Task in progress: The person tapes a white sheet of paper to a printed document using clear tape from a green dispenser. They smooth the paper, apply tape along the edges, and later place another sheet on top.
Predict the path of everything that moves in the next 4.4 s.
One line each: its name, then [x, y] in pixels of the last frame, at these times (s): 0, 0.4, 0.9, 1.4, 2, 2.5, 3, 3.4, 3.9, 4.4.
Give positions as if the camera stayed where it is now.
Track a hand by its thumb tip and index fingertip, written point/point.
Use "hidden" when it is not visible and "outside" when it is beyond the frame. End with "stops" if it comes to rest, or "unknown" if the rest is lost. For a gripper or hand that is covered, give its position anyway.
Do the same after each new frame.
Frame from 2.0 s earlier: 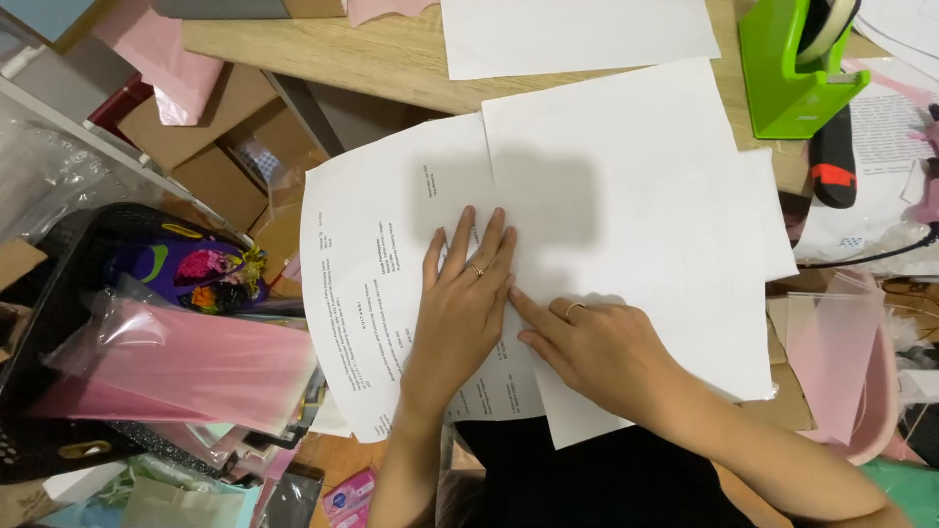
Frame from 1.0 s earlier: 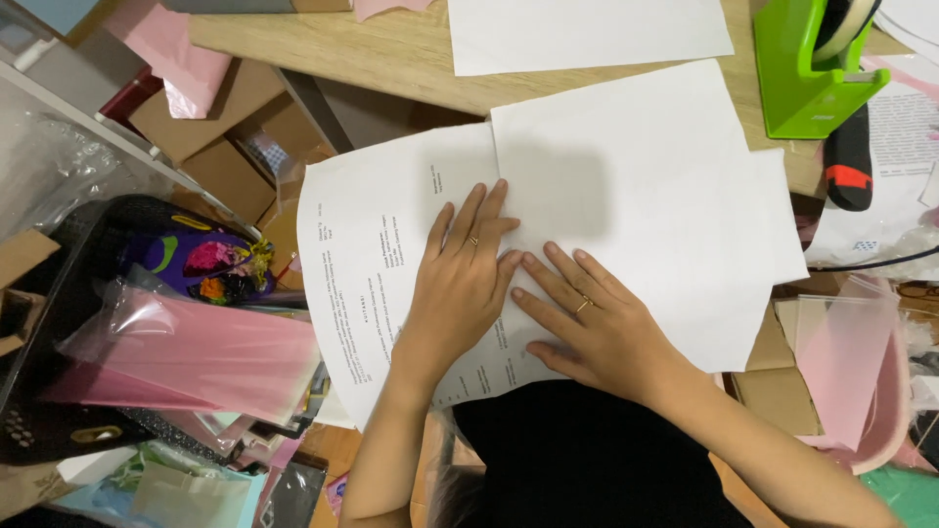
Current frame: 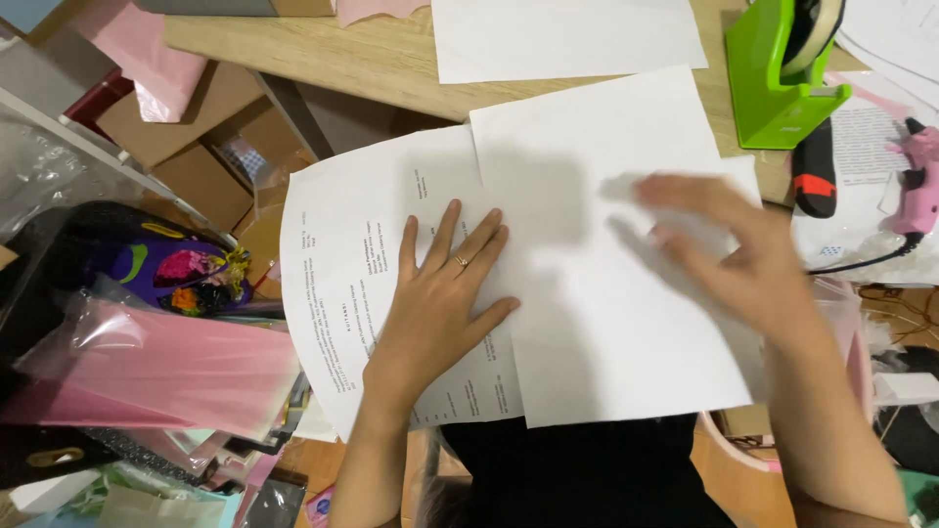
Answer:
white paper sheet: [613, 249] [623, 267] [618, 251] [615, 257] [612, 254] [615, 253] [604, 249] [598, 250] [600, 250] [606, 247]
strip of clear tape: hidden [828, 79] [862, 46] [826, 113] [838, 117] [686, 158] [486, 269] [478, 274] [481, 275] [482, 266]
left hand: [516, 299]/[503, 231] [519, 302]/[506, 233] [518, 300]/[504, 232] [518, 300]/[506, 232] [521, 302]/[504, 224] [522, 309]/[489, 219] [523, 308]/[451, 209] [523, 307]/[440, 209] [521, 308]/[443, 210] [521, 300]/[444, 200]
right hand: [663, 235]/[644, 201] [846, 69]/[827, 93] [896, 30]/[885, 47] [816, 120]/[815, 141] [828, 121]/[843, 129] [692, 160]/[692, 149] [518, 254]/[520, 275] [503, 257]/[489, 280] [491, 275]/[500, 266] [491, 241]/[498, 219]

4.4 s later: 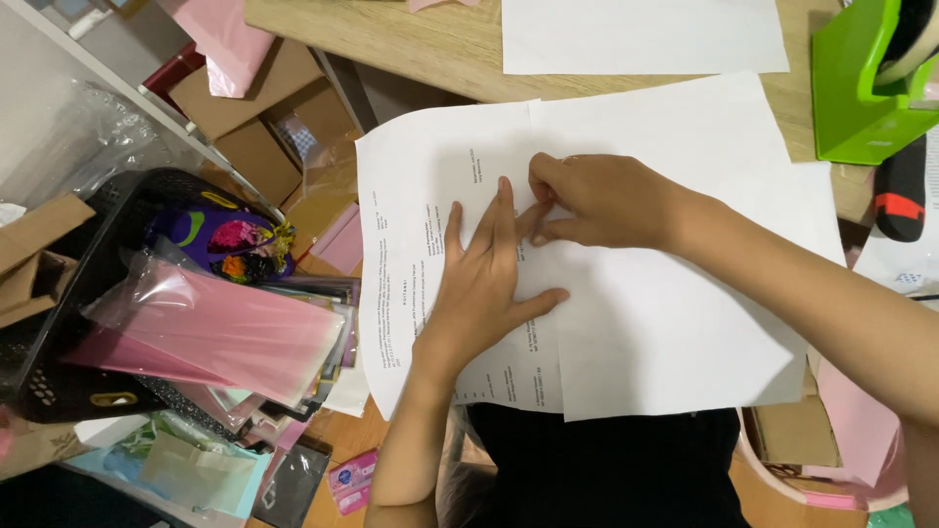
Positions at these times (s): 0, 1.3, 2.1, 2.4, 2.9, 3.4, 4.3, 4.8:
printed document: [437, 252] [423, 269] [404, 274] [403, 272] [404, 268] [406, 267] [404, 283] [397, 282]
white paper sheet: [668, 246] [640, 255] [615, 251] [616, 246] [614, 243] [614, 238] [606, 259] [604, 257]
white paper-wrapped package: [817, 205] [832, 252] [819, 248] [815, 241] [819, 240] [818, 239] [820, 271] [811, 272]
strip of clear tape: [534, 255] [508, 300] [499, 306] [500, 300] [496, 300] [499, 302] hidden hidden
strip of clear tape: hidden hidden [924, 94] [938, 73] [928, 123] [908, 165] [746, 301] [743, 310]
left hand: [571, 293]/[506, 186] [688, 265]/[668, 205] [740, 242]/[733, 185] [739, 235]/[733, 179] [739, 236]/[733, 178] [737, 238]/[737, 180] [738, 305]/[755, 246] [732, 314]/[756, 280]
right hand: [546, 231]/[555, 210] [828, 216]/[791, 173] outside/[936, 103] outside [922, 129]/[921, 148] [931, 153]/[912, 163] [779, 316]/[743, 300] [773, 321]/[738, 309]

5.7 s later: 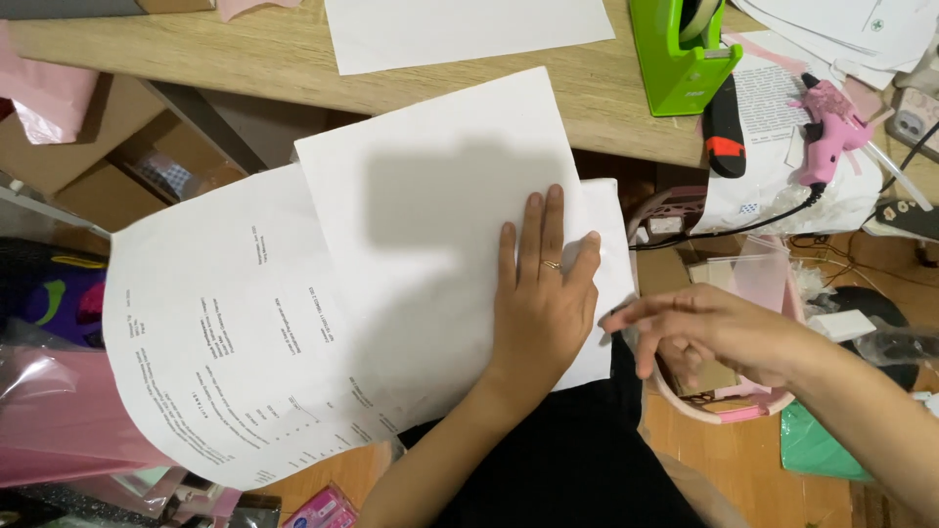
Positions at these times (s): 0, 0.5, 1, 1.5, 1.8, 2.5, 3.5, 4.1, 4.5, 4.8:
printed document: [235, 326] [233, 323] [214, 338] [151, 395] [143, 415] [141, 403] [148, 403] [147, 389] [146, 393] [138, 390]
white paper sheet: [452, 242] [458, 240] [446, 252] [375, 276] [350, 273] [366, 256] [349, 264] [355, 255] [357, 260] [348, 259]
white paper sheet: [467, 26] [467, 26] [467, 26] [467, 26] outside [443, 83] [446, 193] [515, 184] [524, 179] [528, 192]
white paper-wrapped package: [607, 235] [602, 227] [581, 219] [497, 211] [468, 210] [479, 191] hidden hidden hidden hidden
strip of clear tape: hidden [364, 305] [327, 312] [304, 325] [291, 333] [260, 351] [284, 339] [296, 326] [303, 328] [292, 337]
left hand: [576, 265]/[593, 241] [567, 269]/[571, 202] [562, 237]/[548, 178] [477, 234]/[450, 173] [449, 235]/[414, 177] [450, 212]/[434, 158] [451, 212]/[433, 172] [490, 250]/[451, 175] [497, 255]/[451, 176] [493, 259]/[442, 179]
right hand: [651, 331]/[641, 367] [652, 235]/[586, 234] [635, 271]/[625, 195] [486, 111]/[484, 50] [455, 96]/[482, 40] [501, 160]/[482, 101] [474, 258]/[465, 208] [499, 260]/[484, 208] [506, 264]/[486, 212] [655, 97]/[647, 71]

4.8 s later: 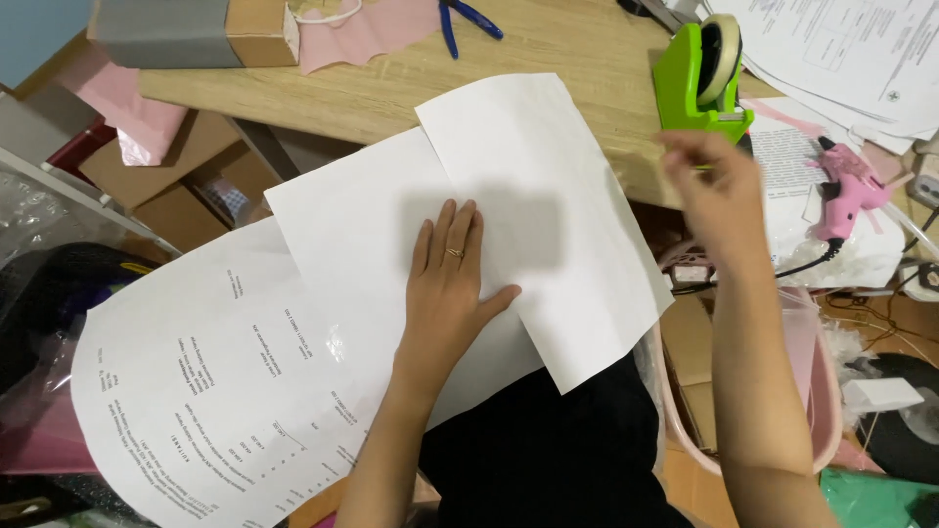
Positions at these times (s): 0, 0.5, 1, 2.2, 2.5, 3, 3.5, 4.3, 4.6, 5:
white paper sheet: [546, 220] [546, 219] [542, 216] [537, 209] [534, 210] [542, 213] [531, 215] [535, 215] [520, 211] [531, 212]
strip of clear tape: [335, 343] [339, 340] [336, 342] [345, 343] [349, 340] [354, 343] [340, 348] [334, 338] hidden hidden
strip of clear tape: hidden [739, 74] [734, 143] [494, 248] [497, 249] [501, 251] [496, 273] [496, 270] [474, 267] hidden
left hand: [517, 289]/[477, 215] [519, 282]/[479, 215] [520, 280]/[478, 215] [530, 291]/[475, 211] [529, 293]/[481, 213] [533, 297]/[486, 214] [546, 326]/[470, 210] [528, 317]/[470, 207] [513, 308]/[444, 199] [515, 308]/[469, 212]
right hand: [669, 155]/[662, 133] [750, 70]/[781, 44] [733, 147]/[741, 149] [494, 242]/[499, 252] [496, 244]/[498, 255] [499, 245]/[513, 264] [506, 282]/[527, 304] [510, 295]/[530, 313] [518, 284]/[517, 273] [497, 295]/[479, 257]

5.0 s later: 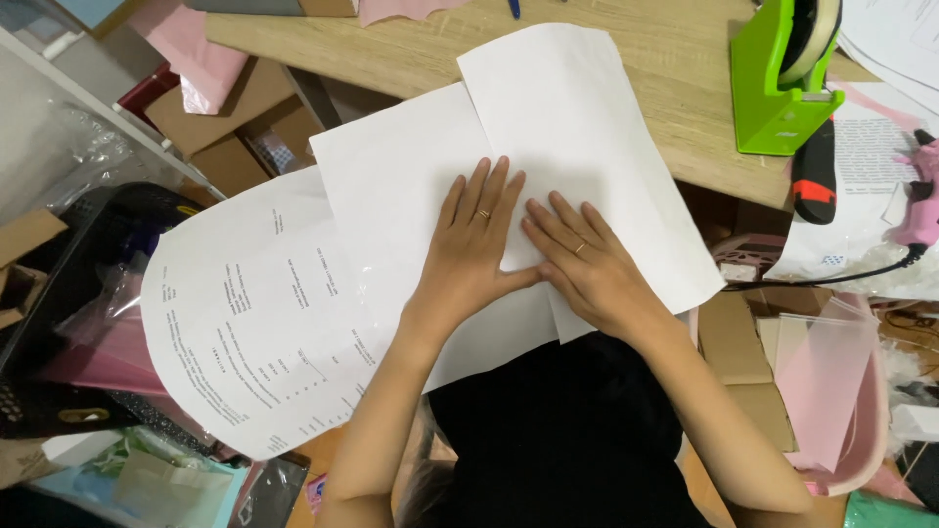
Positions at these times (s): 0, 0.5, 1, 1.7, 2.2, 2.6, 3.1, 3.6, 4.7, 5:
printed document: [257, 311] [254, 320] [249, 326] [248, 331] [253, 322] [245, 320] stops
white paper sheet: [423, 235] [423, 215] [405, 220] [391, 220] [378, 220] [376, 213] [377, 206] [378, 204] [375, 205] [380, 199]
white paper sheet: [587, 176] [593, 163] [560, 148] [536, 128] [537, 133] [548, 110] [553, 118] stops
strip of clear tape: hidden hidden hidden hidden hidden hidden hidden [815, 83] [810, 149] [575, 245]
left hand: [554, 279]/[517, 176] [544, 280]/[525, 189] [532, 266]/[505, 183] [511, 232]/[500, 149] [500, 244]/[484, 158] [506, 245]/[493, 161] [514, 234]/[510, 156] [520, 238]/[508, 155] [517, 233]/[502, 151] [519, 236]/[504, 148]
right hand: [537, 264]/[523, 223] [541, 256]/[528, 208] [542, 248]/[527, 200] [620, 199]/[634, 140] [665, 194]/[669, 181] [671, 159]/[677, 153] [835, 124]/[847, 98] [823, 75]/[869, 51] [818, 147]/[825, 152] [578, 247]/[583, 241]

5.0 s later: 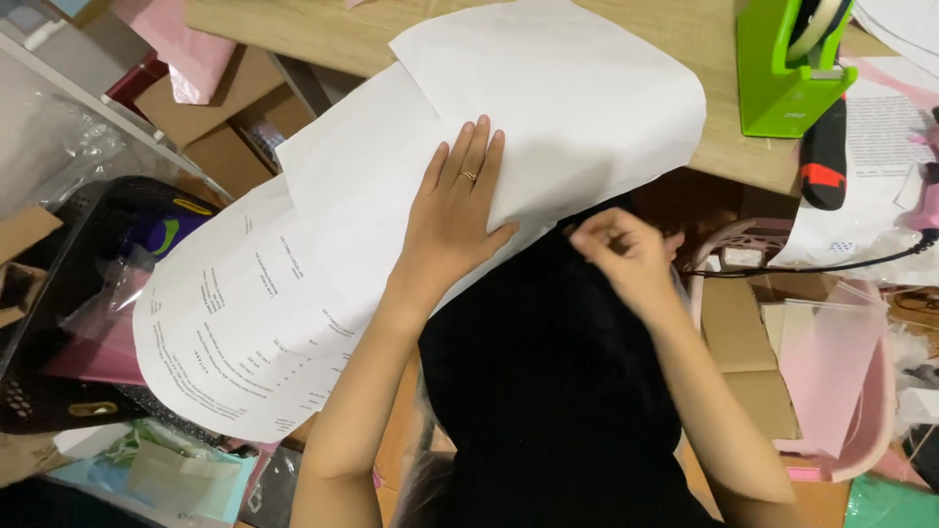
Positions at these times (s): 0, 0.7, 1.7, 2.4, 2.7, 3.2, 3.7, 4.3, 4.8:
printed document: [235, 315] [241, 314] [233, 305] [239, 326] [232, 336] [230, 351] [253, 328] [258, 323] [247, 314]
white paper sheet: [370, 191] [369, 192] [367, 190] [349, 201] [346, 208] [341, 206] [361, 193] [382, 199] [381, 203]
white paper sheet: [550, 106] [549, 108] [534, 101] [521, 96] [523, 111] [523, 103] [555, 96] [572, 109] [560, 107]
strip of clear tape: [572, 235] [520, 240] [501, 228] [513, 241] hidden hidden hidden hidden hidden
left hand: [514, 227]/[497, 135] [510, 228]/[493, 137] [492, 202]/[470, 114] [483, 230]/[449, 133] [512, 236]/[460, 139] [436, 270]/[434, 229] [469, 282]/[461, 207] [444, 304]/[449, 248] [387, 319]/[425, 257]
right hand: [576, 237]/[580, 230] [518, 240]/[521, 241] [498, 231]/[515, 251] [516, 246]/[559, 208] [502, 246]/[554, 178] [502, 232]/[543, 174] [568, 211]/[568, 189] [567, 210]/[567, 192] [560, 236]/[573, 215]

